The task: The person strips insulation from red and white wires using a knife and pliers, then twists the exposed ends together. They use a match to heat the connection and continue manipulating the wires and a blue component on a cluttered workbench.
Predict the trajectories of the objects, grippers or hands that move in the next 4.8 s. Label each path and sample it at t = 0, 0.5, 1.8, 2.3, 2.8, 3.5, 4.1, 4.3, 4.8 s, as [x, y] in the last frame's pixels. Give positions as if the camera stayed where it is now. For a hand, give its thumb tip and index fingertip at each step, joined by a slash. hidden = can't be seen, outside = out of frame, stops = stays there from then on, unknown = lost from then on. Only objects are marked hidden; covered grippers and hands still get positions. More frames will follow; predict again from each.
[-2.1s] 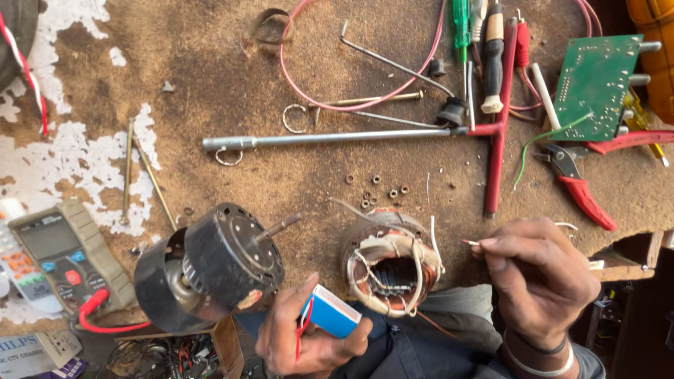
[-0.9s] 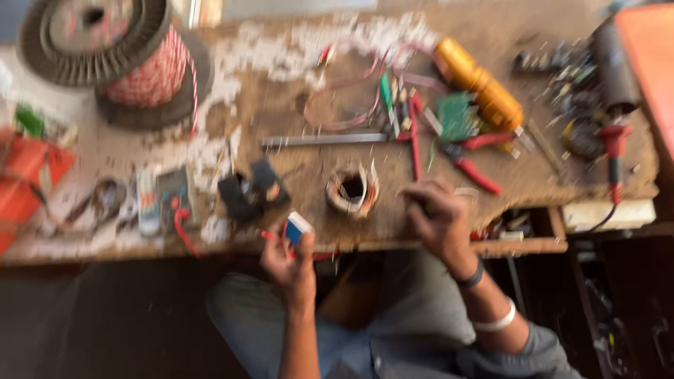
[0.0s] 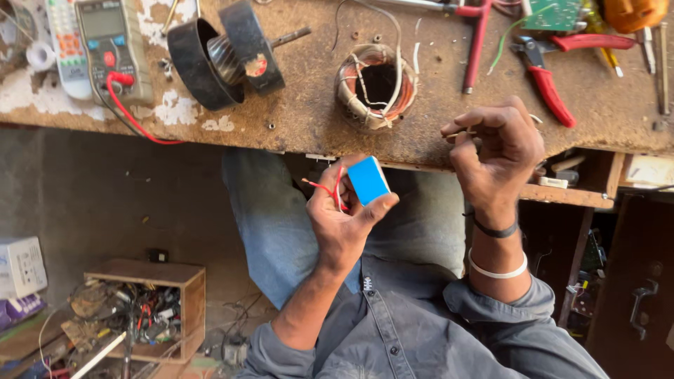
blue matchbox: [369, 181] [371, 182] [380, 188] [383, 184] [373, 188] [390, 184] [390, 184] [380, 185] [374, 184]
wooden matchstick: [455, 134] [467, 132] [416, 145] [410, 141] hidden hidden [414, 172] stops
red and white wire: [335, 192] [336, 190] [347, 191] [352, 187] [340, 189] [351, 193] [353, 192] [343, 195] [337, 192]
left hand: [392, 200]/[363, 162] [388, 202]/[369, 163] [392, 208]/[385, 173] [392, 206]/[388, 171] [384, 210]/[377, 169] [401, 208]/[389, 163] [400, 205]/[391, 166] [398, 204]/[379, 163] [388, 206]/[373, 166]
right hand: [466, 132]/[464, 127] [469, 130]/[493, 109] [420, 139]/[426, 132] [409, 142]/[418, 128] [470, 122]/[474, 115] [410, 188]/[414, 167] [419, 177]/[438, 154] [408, 180]/[423, 161] [411, 179]/[422, 164]

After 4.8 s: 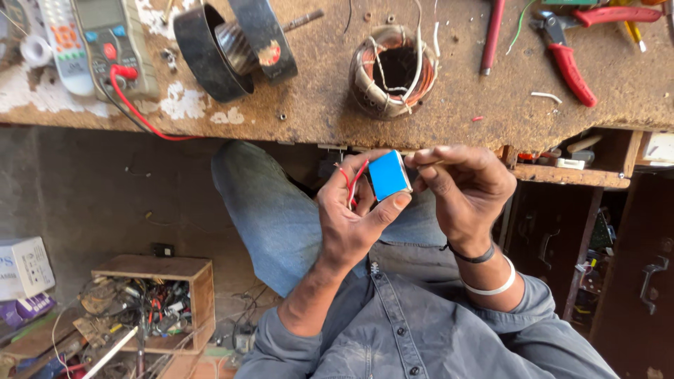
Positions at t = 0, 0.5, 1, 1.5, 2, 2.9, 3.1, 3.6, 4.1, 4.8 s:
blue matchbox: [389, 176] [393, 178] [398, 184] [396, 180] [399, 175] [371, 126] [422, 82] [399, 74] [396, 76] [385, 79]
wooden matchstick: [428, 164] [424, 159] [429, 159] [425, 170] [441, 154] [473, 121] [471, 124] [455, 124] [453, 124] [447, 124]
red and white wire: [351, 186] [360, 187] [365, 190] [362, 185] [363, 180] [338, 131] [375, 94] [360, 97] [358, 98] [350, 100]
left hand: [405, 198]/[386, 157] [407, 195]/[395, 161] [412, 202]/[405, 168] [409, 202]/[399, 166] [414, 198]/[399, 164] [402, 164]/[361, 107] [447, 127]/[384, 57] [437, 108]/[370, 51] [434, 108]/[368, 53] [420, 112]/[352, 59]
right hand: [426, 170]/[438, 153] [421, 168]/[426, 146] [432, 168]/[433, 143] [436, 174]/[448, 163] [457, 176]/[459, 173] [492, 122]/[500, 109] [478, 124]/[497, 117] [465, 125]/[486, 116] [466, 122]/[486, 116] [458, 123]/[475, 122]

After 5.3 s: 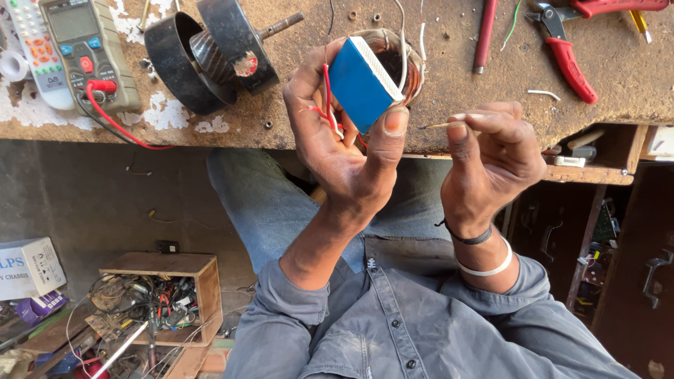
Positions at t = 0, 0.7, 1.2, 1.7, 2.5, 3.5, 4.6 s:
blue matchbox: [362, 84] [347, 150] [313, 113] [322, 113] stops
wooden matchstick: [437, 126] [474, 93] [502, 68] stops
red and white wire: [330, 109] [319, 164] [292, 136] [300, 138] stops
left hand: [399, 117]/[330, 62] [370, 167]/[326, 119] [333, 130]/[295, 97] [342, 128]/[305, 93] [346, 127]/[308, 95] stops
right hand: [450, 123]/[468, 123] [495, 98]/[532, 64] [441, 116]/[481, 78] [452, 124]/[521, 100] [435, 157]/[495, 122] [417, 137]/[472, 100] [428, 133]/[448, 122]

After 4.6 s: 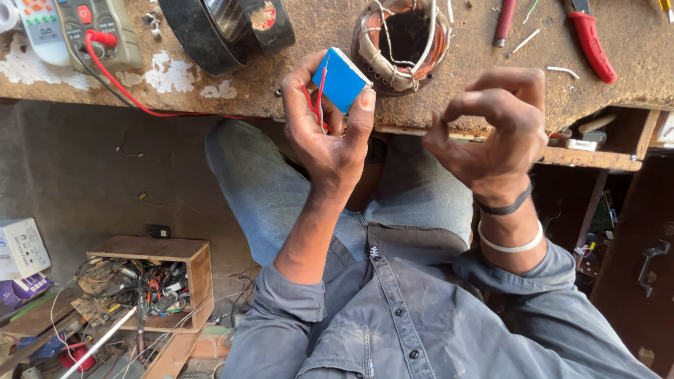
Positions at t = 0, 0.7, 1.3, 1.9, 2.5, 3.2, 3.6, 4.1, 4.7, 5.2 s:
blue matchbox: [341, 80] [343, 81] [341, 81] [341, 83] [342, 85] [344, 84] [342, 83] [340, 82] [342, 87] [404, 215]
red and white wire: [318, 107] [321, 107] [320, 107] [320, 109] [319, 110] [321, 109] [320, 109] [318, 107] [318, 110] [365, 195]
left hand: [368, 94]/[329, 64] [369, 93]/[331, 67] [369, 94]/[329, 66] [369, 95]/[327, 67] [369, 95]/[329, 67] [371, 97]/[331, 65] [367, 95]/[327, 64] [365, 95]/[326, 63] [363, 107]/[335, 72] [405, 256]/[410, 192]
right hand: [445, 110]/[472, 93] [440, 106]/[487, 78] [443, 104]/[501, 69] [466, 108]/[536, 76] [487, 107]/[557, 76] [481, 108]/[486, 99] [453, 106]/[452, 102] [434, 108]/[450, 94] [447, 117]/[472, 95] [416, 190]/[416, 162]

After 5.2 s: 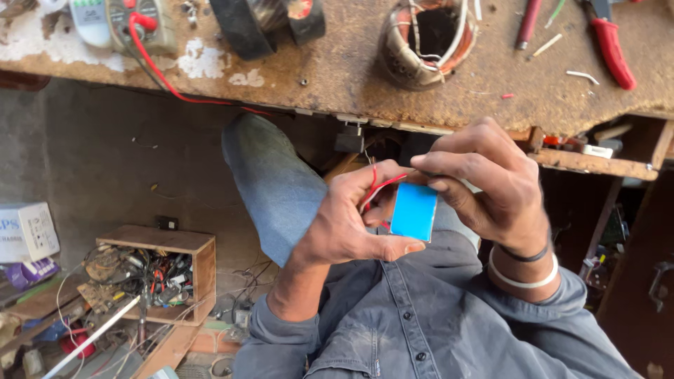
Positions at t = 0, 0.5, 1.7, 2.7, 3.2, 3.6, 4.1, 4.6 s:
blue matchbox: [414, 212] [408, 211] [273, 143] [297, 95] [312, 77] stops
red and white wire: [377, 191] [416, 220] [467, 207] [451, 191] [433, 165] [442, 159] [444, 153] [433, 151]
left hand: [414, 252]/[421, 190] [409, 247]/[416, 194] [288, 169]/[276, 117] [310, 109]/[271, 74] [399, 138]/[371, 114] [432, 150]/[427, 137] [448, 104]/[444, 91] [441, 107]/[444, 86]
right hand: [427, 187]/[428, 159] [465, 236]/[466, 222] [627, 276]/[615, 263] [484, 186]/[479, 183] [456, 168]/[456, 162] [473, 129]/[482, 123] [449, 111]/[459, 104] [451, 108]/[462, 103]

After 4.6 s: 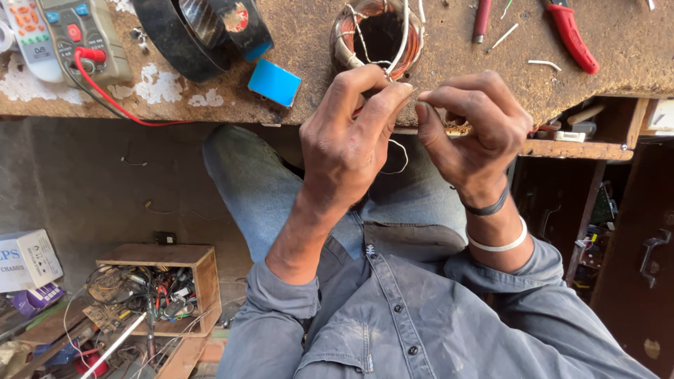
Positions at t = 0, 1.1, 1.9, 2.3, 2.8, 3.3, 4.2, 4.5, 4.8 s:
red and white wire: [402, 147] [396, 140] [397, 144] [395, 146] [391, 147] stops
left hand: [405, 101]/[403, 81] [406, 87]/[396, 75] [404, 89]/[397, 76] [404, 90]/[396, 78] [400, 91]/[393, 79] [398, 91]/[393, 81] [395, 103]/[391, 91] stops
right hand: [417, 101]/[428, 95] [400, 102]/[408, 96] [410, 90]/[418, 87] [411, 91]/[423, 89] [408, 99]/[421, 83] [398, 110]/[407, 98] [407, 113]/[425, 101] [400, 103]/[412, 101] [399, 113]/[405, 109]

